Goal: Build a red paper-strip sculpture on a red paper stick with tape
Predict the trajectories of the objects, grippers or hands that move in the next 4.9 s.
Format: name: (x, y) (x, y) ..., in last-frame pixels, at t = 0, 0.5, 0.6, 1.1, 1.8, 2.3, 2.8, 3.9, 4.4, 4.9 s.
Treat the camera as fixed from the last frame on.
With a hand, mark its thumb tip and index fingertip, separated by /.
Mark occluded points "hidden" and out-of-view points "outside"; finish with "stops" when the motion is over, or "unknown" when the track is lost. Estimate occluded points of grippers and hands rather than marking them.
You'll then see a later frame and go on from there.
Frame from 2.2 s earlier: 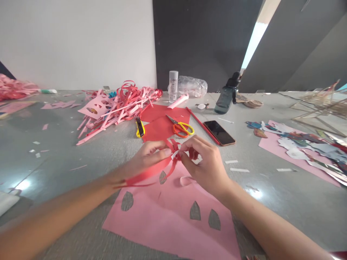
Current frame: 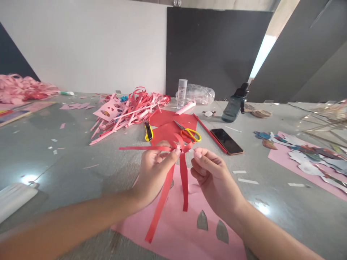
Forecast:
red paper-strip sculpture: (178, 151) (179, 152) (179, 152) (171, 148) (176, 151) (176, 152) (181, 162) (181, 165) (180, 169) (180, 168)
long white tape strip: (200, 187) (200, 187) (200, 187) (200, 187) (200, 187) (200, 187) (204, 155) (187, 158) (184, 164) (182, 159)
small white tape backing scrap: (192, 151) (190, 152) (190, 153) (201, 155) (203, 149) (203, 149) hidden hidden hidden hidden
left hand: (183, 148)/(179, 158) (180, 150)/(177, 159) (180, 150)/(176, 158) (172, 145)/(167, 154) (176, 150)/(174, 153) (175, 150)/(174, 154) (181, 156)/(181, 153) (182, 164)/(183, 159) (178, 166)/(184, 167) (176, 157)/(176, 155)
right hand: (194, 151)/(197, 160) (192, 153)/(193, 160) (190, 154)/(191, 159) (202, 160)/(203, 164) (205, 150)/(201, 148) (203, 192)/(194, 181) (201, 149)/(203, 148) (193, 155)/(202, 154) (185, 166)/(186, 164) (189, 164)/(186, 162)

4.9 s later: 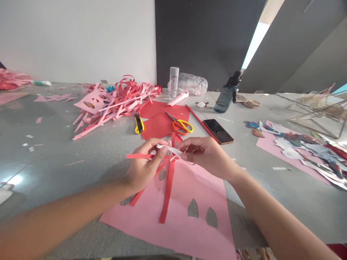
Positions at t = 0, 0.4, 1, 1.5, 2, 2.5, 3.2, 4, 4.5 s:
long white tape strip: (172, 150) (172, 147) (174, 143) (175, 142) (177, 151) (174, 156) (173, 145) (175, 152) (186, 145)
left hand: (166, 148)/(167, 147) (161, 139)/(161, 142) (157, 138)/(159, 139) (166, 149)/(166, 145) (170, 156)/(171, 155) (168, 156)/(168, 158) (161, 144)/(161, 147) (167, 153)/(167, 155) (168, 150)/(170, 152)
right hand: (179, 154)/(177, 153) (182, 150)/(181, 155) (186, 144)/(181, 150) (188, 145)/(182, 143) (181, 156)/(177, 153) (185, 161)/(178, 160) (186, 147)/(182, 143) (192, 156)/(186, 157) (211, 137)/(209, 135)

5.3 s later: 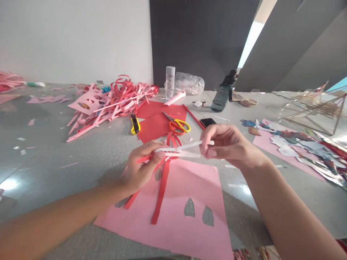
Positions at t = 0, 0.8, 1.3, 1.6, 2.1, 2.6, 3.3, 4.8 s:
long white tape strip: (184, 149) (197, 160) (203, 158) (197, 160) (200, 162) (191, 176) (189, 173) (186, 168)
left hand: (163, 152)/(170, 151) (161, 154)/(171, 149) (158, 149)/(167, 145) (166, 155)/(173, 156) (158, 152)/(161, 156) (161, 154)/(166, 156) stops
right hand: (204, 153)/(205, 147) (201, 140)/(198, 134) (206, 132)/(207, 132) (198, 136)/(198, 137) (188, 145)/(190, 146) (171, 149)/(185, 152) (177, 149)/(189, 149) (174, 146)/(187, 144)

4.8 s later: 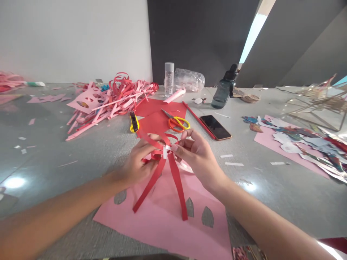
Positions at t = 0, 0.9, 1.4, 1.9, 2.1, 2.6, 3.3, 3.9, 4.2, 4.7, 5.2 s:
red paper-strip sculpture: (165, 153) (164, 150) (163, 150) (160, 150) (161, 150) (151, 139) (148, 136) (156, 140) (155, 139) (157, 142) (158, 142)
long white tape strip: (183, 165) (176, 152) (179, 158) (173, 152) (187, 153) (187, 152) (188, 151) (167, 155) (164, 157) stops
left hand: (160, 153)/(162, 156) (165, 141)/(160, 149) (172, 149)/(165, 133) (171, 148)/(167, 137) (173, 148)/(165, 136) (162, 133)/(155, 130) (152, 129)/(146, 127) (163, 140)/(154, 128) (161, 141)/(155, 130) (163, 140)/(155, 132) (166, 141)/(154, 131)
right hand: (171, 143)/(184, 142) (174, 145)/(184, 140) (173, 149)/(179, 140) (169, 151)/(170, 158) (175, 150)/(173, 157) (184, 152)/(174, 163) (181, 139)/(181, 138) (164, 146)/(165, 144) (164, 145)/(171, 141) (164, 145)/(179, 148) (162, 146)/(177, 149)

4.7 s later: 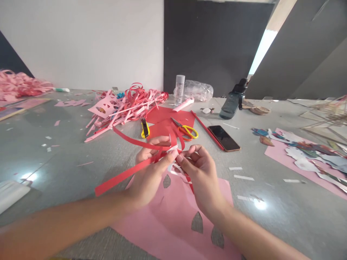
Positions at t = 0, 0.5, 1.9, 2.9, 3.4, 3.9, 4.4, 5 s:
red paper-strip sculpture: (170, 150) (171, 151) (172, 152) (176, 158) (175, 159) (176, 160) (176, 165) (175, 166)
long white tape strip: (176, 166) (174, 166) (183, 153) (188, 177) (188, 182) (184, 173) (185, 172) (183, 175)
left hand: (176, 149)/(168, 141) (178, 150)/(167, 139) (164, 141)/(164, 136) (183, 160)/(180, 166) (181, 161)/(183, 164) (183, 157)/(181, 157) (179, 159)/(181, 161) (178, 167)/(182, 164)
right hand: (178, 153)/(190, 157) (175, 155)/(188, 158) (186, 152)/(187, 154) (183, 159)/(183, 161) (188, 162)/(184, 161) (187, 160)/(189, 157) (191, 160)/(198, 157) (187, 162)/(202, 157)

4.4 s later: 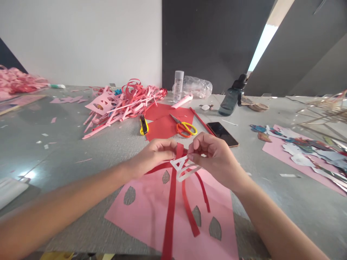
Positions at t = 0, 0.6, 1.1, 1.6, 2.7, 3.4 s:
left hand: (178, 155)/(180, 156) (177, 162)/(181, 160) (177, 160)/(180, 158) (175, 157)/(176, 158) (182, 157)/(179, 162) (177, 154)/(173, 163)
right hand: (190, 155)/(196, 152) (186, 158)/(201, 152) (186, 158)/(203, 153) (187, 158)/(204, 153) (186, 157)/(190, 155) (186, 160)/(181, 162)

